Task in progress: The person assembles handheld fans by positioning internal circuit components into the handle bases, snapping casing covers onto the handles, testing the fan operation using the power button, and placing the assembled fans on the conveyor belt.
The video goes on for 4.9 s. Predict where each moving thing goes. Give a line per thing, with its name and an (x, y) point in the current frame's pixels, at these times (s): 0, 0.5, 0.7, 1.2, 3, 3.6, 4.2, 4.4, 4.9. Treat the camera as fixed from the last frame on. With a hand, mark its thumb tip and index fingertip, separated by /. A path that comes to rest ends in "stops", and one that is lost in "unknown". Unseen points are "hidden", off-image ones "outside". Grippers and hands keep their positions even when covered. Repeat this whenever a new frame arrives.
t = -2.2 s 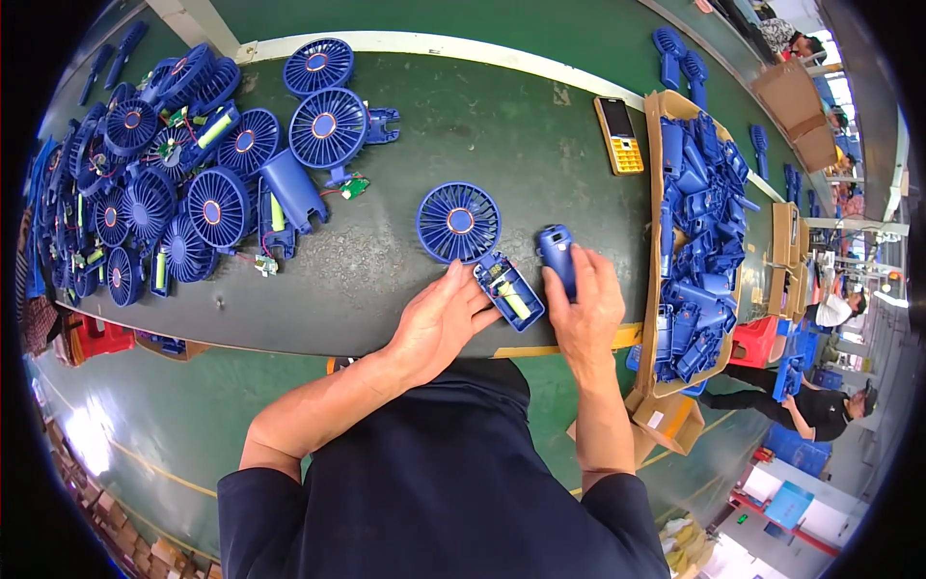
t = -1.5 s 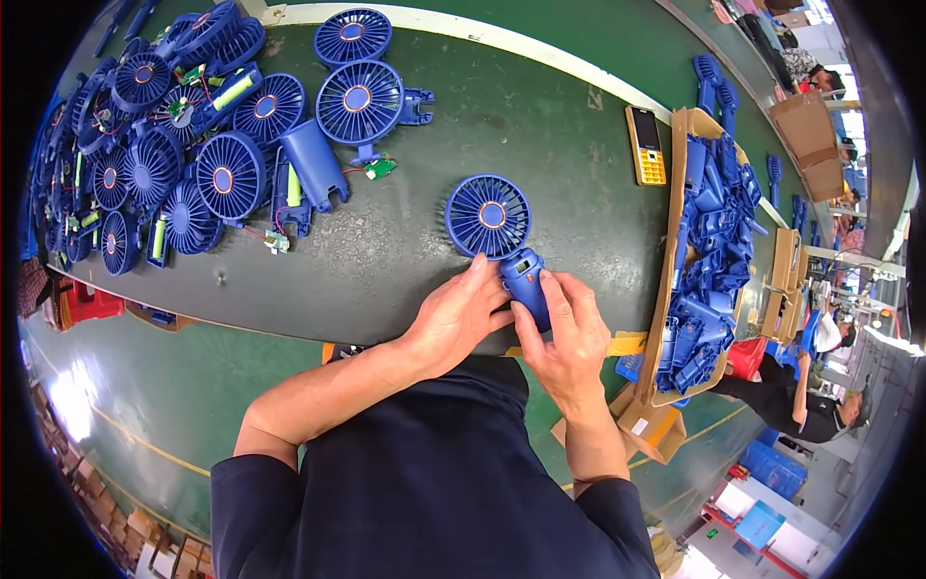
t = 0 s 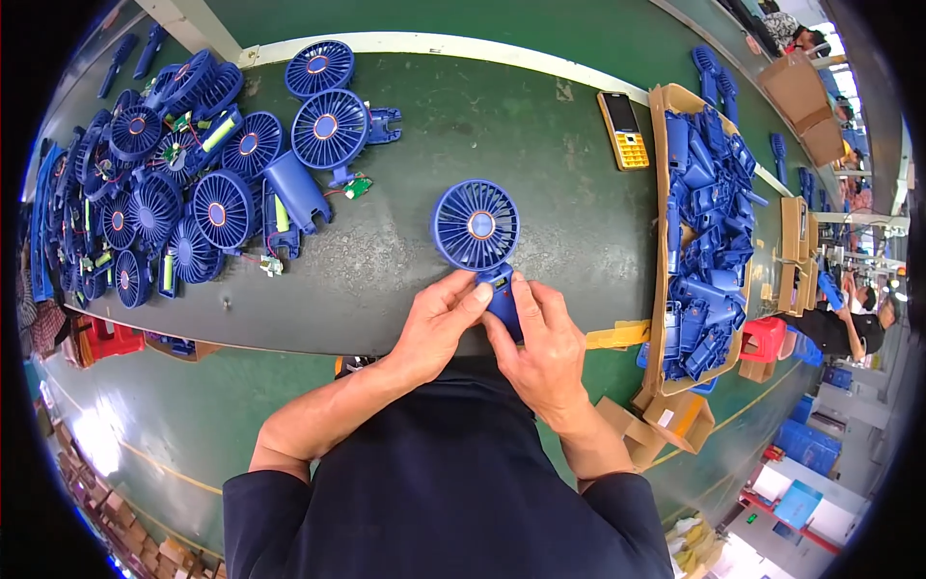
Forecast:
blue handheld fan: (485, 252) (486, 252) (481, 256) (460, 284) (469, 271) (474, 270) (458, 264) (466, 261) (467, 262)
blue handle casing cover: (505, 305) (504, 301) (499, 307) (495, 335) (496, 329) (489, 321) (480, 321) (489, 315) (488, 317)
left hand: (487, 289)/(503, 273) (495, 307)/(509, 277) (485, 295)/(500, 275) (464, 317)/(497, 292) (466, 285)/(501, 271) (482, 303)/(495, 287) (447, 280)/(494, 268) (456, 282)/(495, 265) (457, 280)/(495, 266)
right hand: (490, 318)/(519, 276) (500, 316)/(520, 271) (490, 318)/(511, 276) (489, 334)/(502, 303) (498, 334)/(475, 337) (471, 327)/(508, 312) (477, 311)/(469, 310) (476, 312)/(483, 294) (482, 304)/(480, 293)

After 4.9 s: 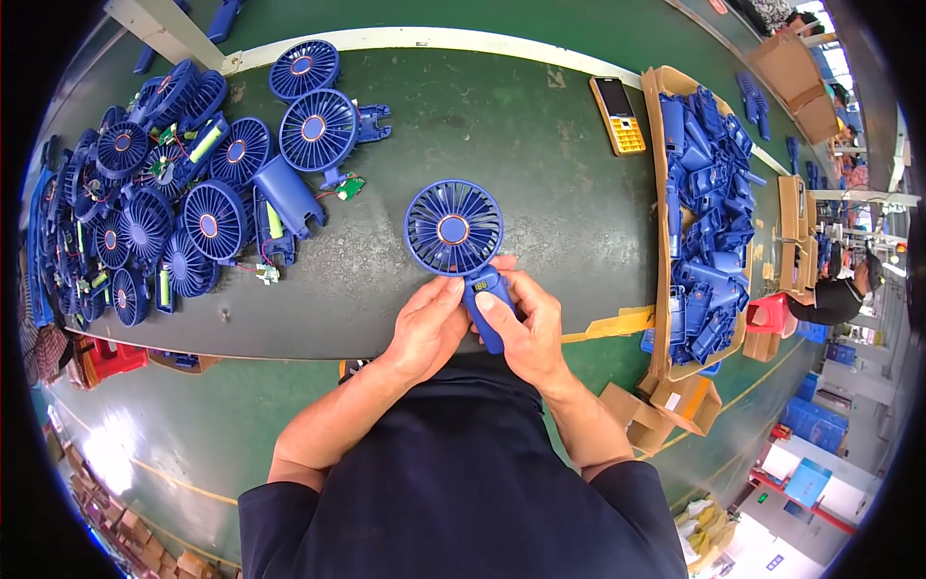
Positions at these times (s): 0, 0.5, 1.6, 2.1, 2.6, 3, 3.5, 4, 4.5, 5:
blue handheld fan: (466, 256) (466, 251) (495, 291) (518, 284) (538, 269) (495, 260) (495, 267) (493, 267) (492, 267) (483, 259)
blue handle casing cover: (491, 311) (488, 307) hidden hidden (414, 221) stops
left hand: (457, 276)/(495, 258) (456, 273)/(498, 259) (490, 330)/(485, 294) (495, 326)/(500, 261) (500, 281)/(495, 255) (482, 280)/(503, 289) (486, 287)/(502, 291) (482, 283)/(502, 290) (492, 286)/(507, 286) (489, 285)/(502, 279)
right hand: (483, 298)/(481, 287) (482, 295)/(482, 288) (481, 317)/(513, 269) (513, 294)/(537, 258) (547, 270)/(553, 230) (516, 248)/(539, 211) (498, 298)/(501, 285) (497, 302)/(500, 281) (499, 307)/(504, 279) (500, 303)/(508, 271)

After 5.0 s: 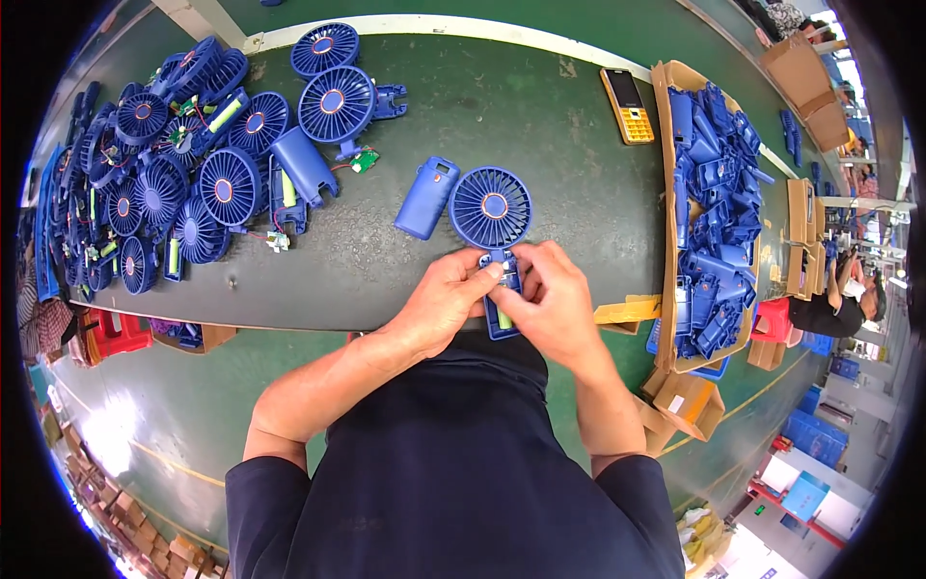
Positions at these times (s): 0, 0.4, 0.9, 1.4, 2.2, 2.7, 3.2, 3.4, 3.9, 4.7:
blue handheld fan: (493, 240) (437, 212) (453, 226) (467, 223) (482, 217) (485, 217) (485, 218) (482, 223) (487, 231) (490, 233)
blue handle casing cover: (427, 198) (488, 212) (555, 230) (554, 232) (506, 261) (505, 261) (505, 268) (505, 276) (505, 287) (508, 292)
left hand: (498, 265)/(511, 261) (446, 244)/(473, 233) (459, 241)/(478, 238) (473, 238)/(491, 233) (441, 227)/(499, 226) (443, 229)/(499, 229) (468, 239)/(494, 233) (471, 244)/(496, 236) (484, 256)/(504, 252) (474, 255)/(513, 236)
right hand: (508, 284)/(517, 253) (448, 254)/(438, 210) (526, 273)/(547, 242) (549, 246)/(572, 216) (503, 277)/(513, 241) (503, 280)/(511, 245) (492, 284)/(504, 252) (502, 291)/(519, 260) (513, 280)/(498, 297) (540, 311)/(489, 316)

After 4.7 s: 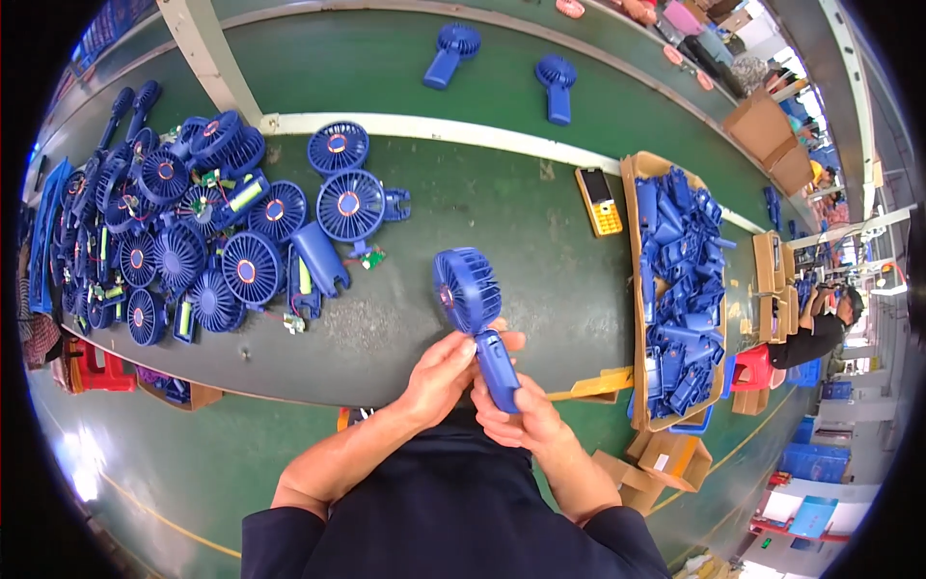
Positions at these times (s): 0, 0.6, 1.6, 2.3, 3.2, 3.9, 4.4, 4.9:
blue handheld fan: (477, 318) (386, 166) (256, 261) (340, 109) stops
blue handle casing cover: (496, 371) (389, 218) (257, 300) (335, 214) stops
left hand: (469, 341)/(500, 324) (469, 349)/(487, 330) (448, 312)/(470, 299) (456, 324)/(477, 318) (476, 355)/(482, 343) (473, 347)/(478, 341) (482, 358)/(487, 348) (497, 362)/(499, 347)
right hand: (526, 386)/(482, 392) (516, 241)/(508, 272) (493, 315)/(462, 334) (448, 108)/(453, 103) (517, 348)/(537, 329) (516, 344)/(535, 328) (525, 344)/(540, 331) (538, 340)/(547, 327)

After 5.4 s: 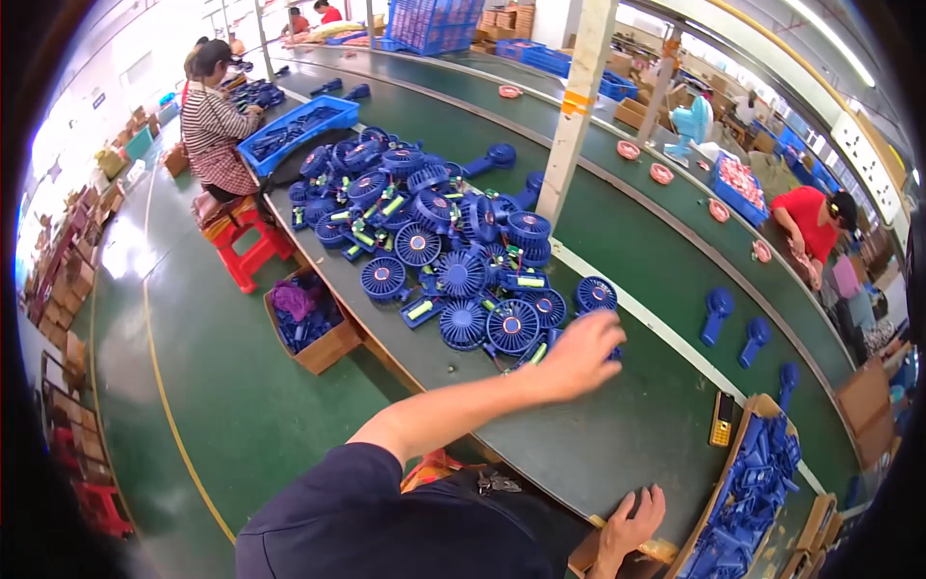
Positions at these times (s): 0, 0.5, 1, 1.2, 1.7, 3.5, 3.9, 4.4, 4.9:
blue handheld fan with open handle: (596, 349) (595, 412) (623, 454) (641, 472) (673, 486) (622, 469) (590, 456) (586, 464) (588, 468)
left hand: (612, 373)/(617, 342) (605, 439)/(623, 393) (624, 467)/(644, 429) (605, 495)/(622, 464) (591, 498)/(597, 483) (609, 474)/(604, 486) (587, 458)/(586, 473) (579, 477)/(578, 485) (584, 481)/(576, 491)
right hand: (632, 500)/(645, 494) (623, 487)/(642, 473) (621, 476)/(634, 454) (635, 482)/(648, 464) (678, 502)/(684, 480) (632, 468)/(637, 459) (613, 460)/(620, 449) (609, 476)/(617, 460) (610, 477)/(614, 464)

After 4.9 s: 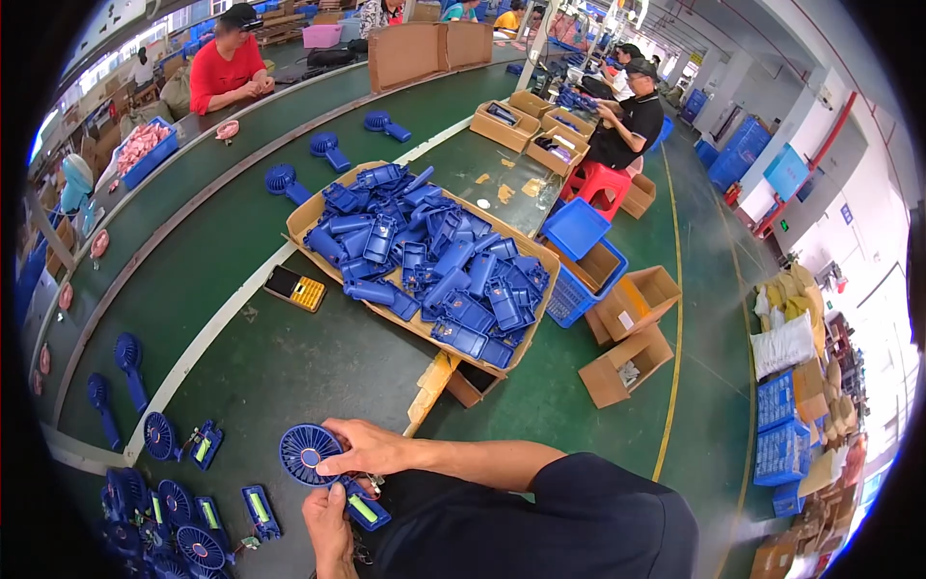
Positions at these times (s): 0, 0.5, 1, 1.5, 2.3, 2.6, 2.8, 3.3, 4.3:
blue handheld fan with open handle: (326, 469) (292, 464) (315, 466) (310, 463) (325, 457) (326, 455) (326, 456) (320, 457) (305, 460)
left hand: (336, 483)/(353, 483) (286, 473)/(309, 463) (315, 472)/(341, 468) (326, 474)/(337, 460) (325, 469)/(350, 461) (326, 468)/(351, 461) (324, 468)/(351, 463) (331, 465)/(349, 465) (317, 472)/(328, 455)
right hand: (323, 471)/(320, 444) (350, 458)/(339, 438) (346, 460)/(332, 451) (365, 473)/(340, 474) (353, 463)/(347, 460) (356, 462)/(347, 460) (356, 462)/(346, 462) (349, 469)/(342, 465) (337, 474)/(328, 449)

